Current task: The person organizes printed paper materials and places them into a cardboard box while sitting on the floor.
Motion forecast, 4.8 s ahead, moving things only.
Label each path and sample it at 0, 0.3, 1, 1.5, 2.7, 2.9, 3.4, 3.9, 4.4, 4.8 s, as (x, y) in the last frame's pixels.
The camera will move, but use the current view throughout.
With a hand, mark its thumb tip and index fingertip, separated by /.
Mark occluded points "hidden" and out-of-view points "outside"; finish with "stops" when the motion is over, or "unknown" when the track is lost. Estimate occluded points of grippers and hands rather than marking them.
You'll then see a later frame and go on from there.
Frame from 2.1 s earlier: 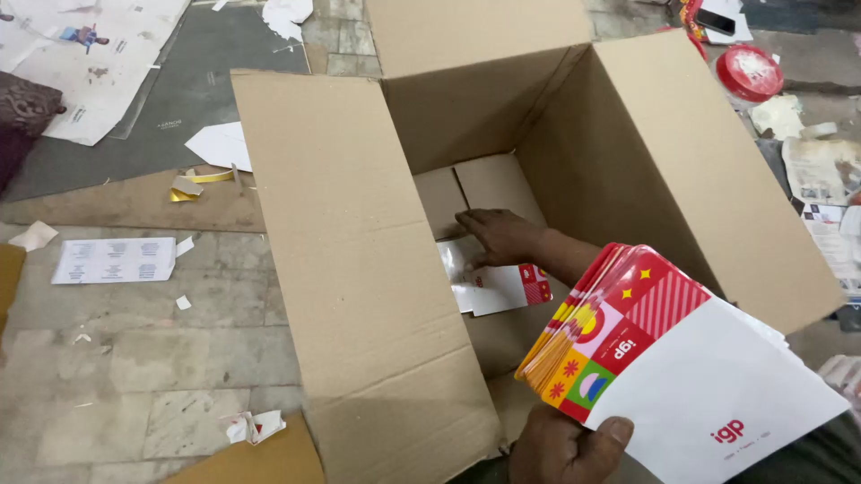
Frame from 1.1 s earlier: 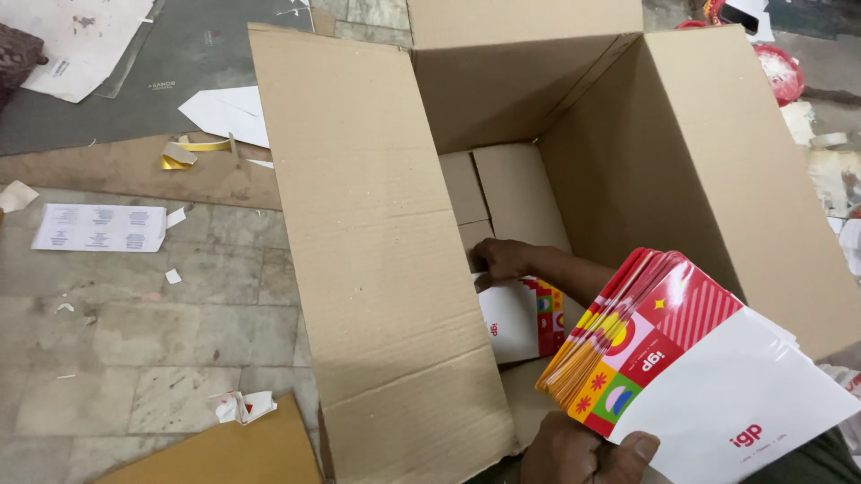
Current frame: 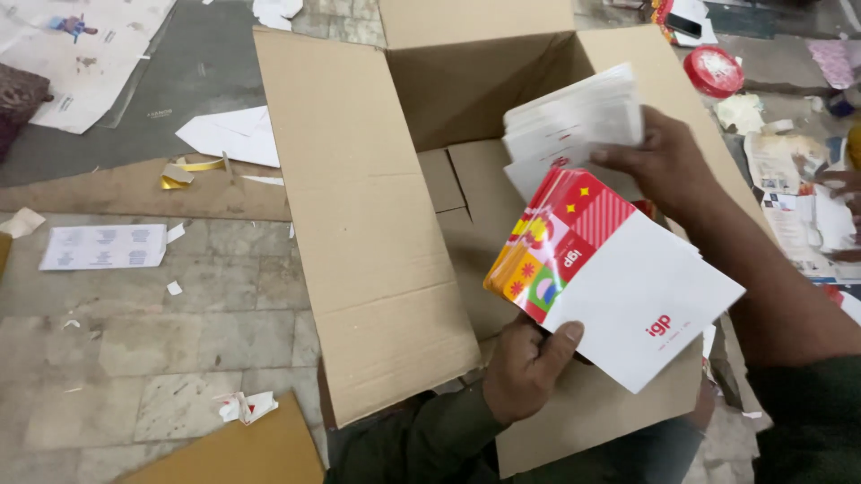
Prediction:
stack of printed igp envelopes: (612, 276) (604, 288) (716, 412) outside (615, 440) outside outside outside outside outside
stack of printed igp envelopes: (576, 134) outside outside outside outside outside outside outside (636, 477) (626, 459)
left hand: (574, 325)/(581, 320) (575, 341)/(573, 345) (664, 434)/(678, 392) (726, 476)/(757, 467) (610, 445)/(618, 396) outside/(647, 441) outside outside outside outside/(644, 473)
right hand: (597, 154)/(598, 129) outside outside outside outside/(829, 436) (753, 478)/(725, 434) (698, 462)/(680, 429) outside outside outside/(697, 483)

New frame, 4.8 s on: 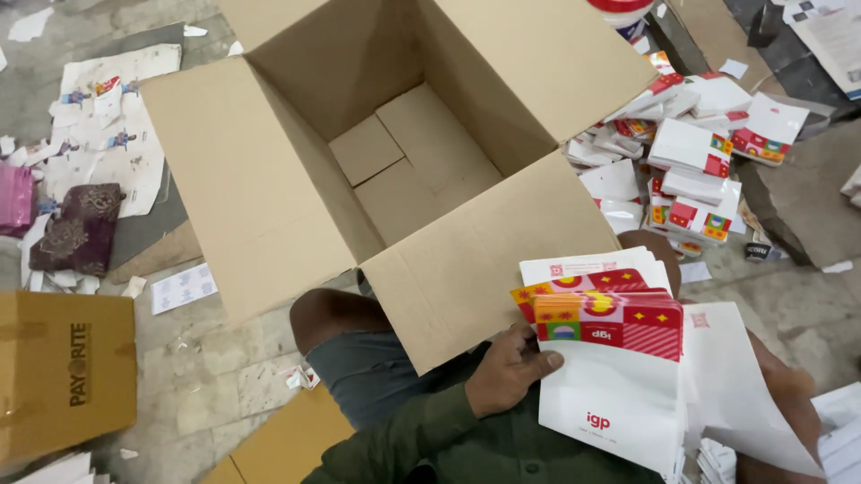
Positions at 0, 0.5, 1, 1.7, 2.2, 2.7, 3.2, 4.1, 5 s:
stack of printed igp envelopes: (612, 376) (610, 363) (618, 355) (617, 368) (621, 379) (630, 378) (643, 357) (667, 365) (672, 379)
stack of printed igp envelopes: (659, 343) (648, 331) (632, 327) (629, 339) (631, 347) (638, 349) (651, 336) (667, 365) (672, 379)
left hand: (557, 353)/(558, 323) (561, 352)/(566, 324) (570, 347)/(553, 301) (563, 355)/(541, 302) (566, 359)/(551, 306) (575, 362)/(561, 311) (591, 343)/(578, 296) (613, 359)/(623, 303) (604, 375)/(600, 285)
right hand: (776, 371)/(750, 349) (728, 366)/(669, 326) (696, 370)/(667, 315) (698, 342)/(672, 320) (710, 321)/(689, 304) (683, 344)/(688, 323) (659, 373)/(687, 324) (650, 342)/(662, 326) (722, 394)/(734, 374)

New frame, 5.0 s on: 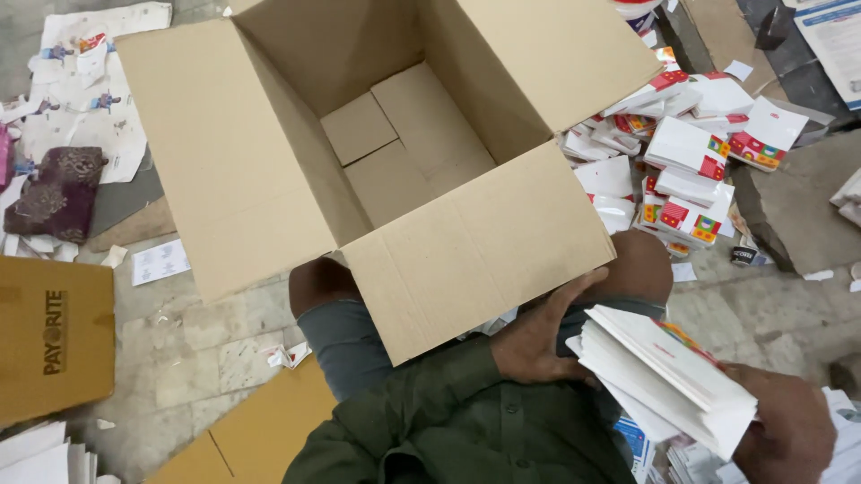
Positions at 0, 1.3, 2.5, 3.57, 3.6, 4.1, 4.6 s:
stack of printed igp envelopes: (666, 374) (670, 357) (641, 336) (670, 352) (670, 354) (644, 314) (392, 41)
stack of printed igp envelopes: (666, 374) (674, 343) (646, 326) (671, 346) (671, 349) (642, 308) (392, 41)
large open cardboard box: (390, 108) (390, 108) (390, 108) (390, 108) (390, 108) (390, 108) (362, 108)
left hand: (598, 366)/(601, 275) (648, 373)/(653, 290) (616, 341)/(622, 279) (642, 337)/(629, 304) (638, 336)/(627, 302) (512, 329)/(502, 241) (264, 97)/(205, 65)
right hand: (715, 392)/(729, 373) (689, 362)/(738, 348) (669, 342)/(702, 332) (726, 378)/(744, 328) (728, 383)/(744, 328) (641, 342)/(659, 291) (351, 20)/outside

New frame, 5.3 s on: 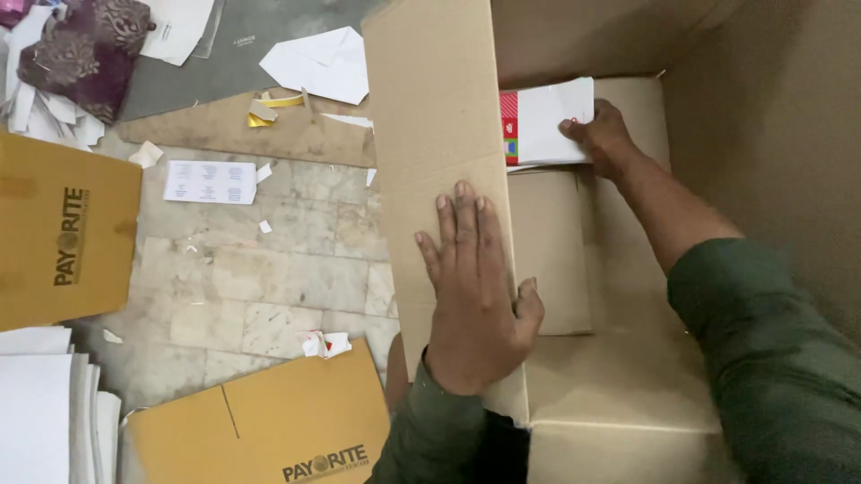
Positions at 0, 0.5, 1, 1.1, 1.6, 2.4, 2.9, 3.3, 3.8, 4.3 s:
stack of printed igp envelopes: (545, 124) (535, 130) (537, 131) (537, 141) stops
stack of printed igp envelopes: (545, 124) (535, 130) (537, 131) (537, 141) stops
large open cardboard box: (619, 202) (611, 209) (627, 211) (620, 214) (646, 248) (691, 296) (638, 249) (604, 218) (574, 191) (576, 178)
bundle of printed igp envelopes: outside outside outside outside outside outside outside (850, 263) outside (852, 477)
left hand: (527, 290)/(478, 203) (523, 287)/(476, 208) (525, 286)/(481, 205) (527, 286)/(485, 206) (523, 296)/(492, 219) (495, 335)/(468, 261) unknown
right hand: (562, 122)/(578, 106) (549, 124)/(576, 120) (564, 121)/(586, 88) (549, 159)/(558, 110) outside/(643, 426) outside (853, 363)/outside (814, 259)/(835, 251) outside outside

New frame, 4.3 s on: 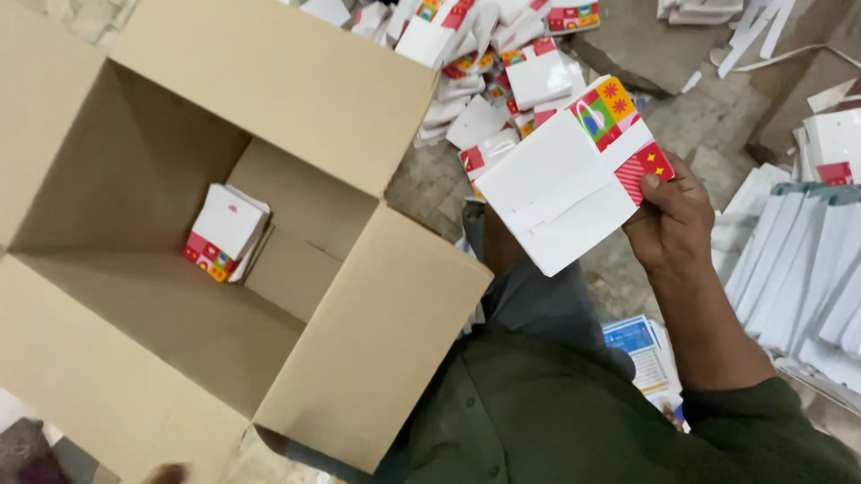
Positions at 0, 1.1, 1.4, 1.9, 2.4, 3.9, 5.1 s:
bundle of printed igp envelopes: (572, 175) (616, 270) (612, 264) (606, 271) (594, 280) (595, 297) (589, 274)
white paper band: (581, 181) (620, 296) (613, 293) (727, 333) (762, 273) hidden hidden
right hand: (649, 179)/(643, 150) (627, 319)/(644, 283) (607, 319)/(628, 293) (728, 333)/(717, 346) (837, 264)/(847, 266) (703, 328)/(726, 299) (715, 303)/(736, 285)

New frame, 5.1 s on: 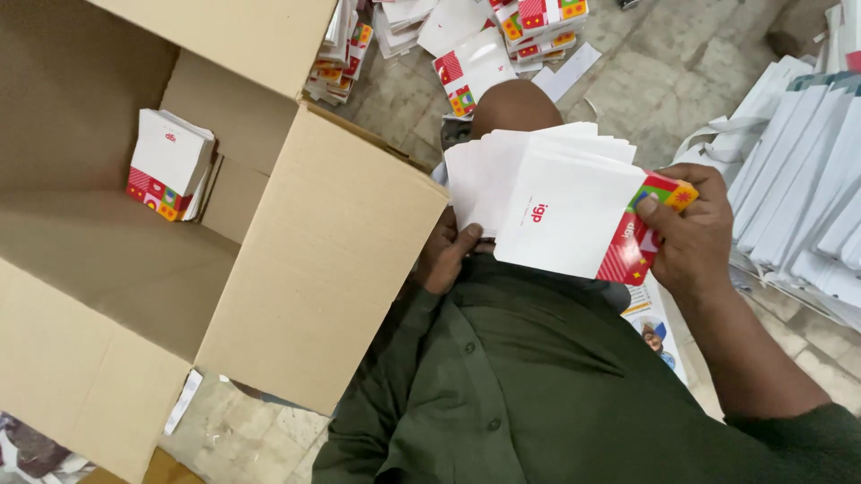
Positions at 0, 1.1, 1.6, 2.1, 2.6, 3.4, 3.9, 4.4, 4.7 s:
bundle of printed igp envelopes: (525, 181) (534, 182) (532, 184) (530, 199) (568, 197) (569, 215) (562, 247) (565, 197) (578, 205)
thin batch of printed igp envelopes: (592, 215) outside outside outside hidden hidden hidden hidden hidden
left hand: (476, 224)/(479, 202) (479, 210)/(483, 201) (478, 211)/(480, 204) (476, 222)/(478, 218) (479, 221)/(486, 212) (503, 236)/(509, 217) (529, 258)/(528, 253) (493, 234)/(480, 182) (501, 221)/(504, 202)
right hand: (636, 197)/(661, 175) outside unknown

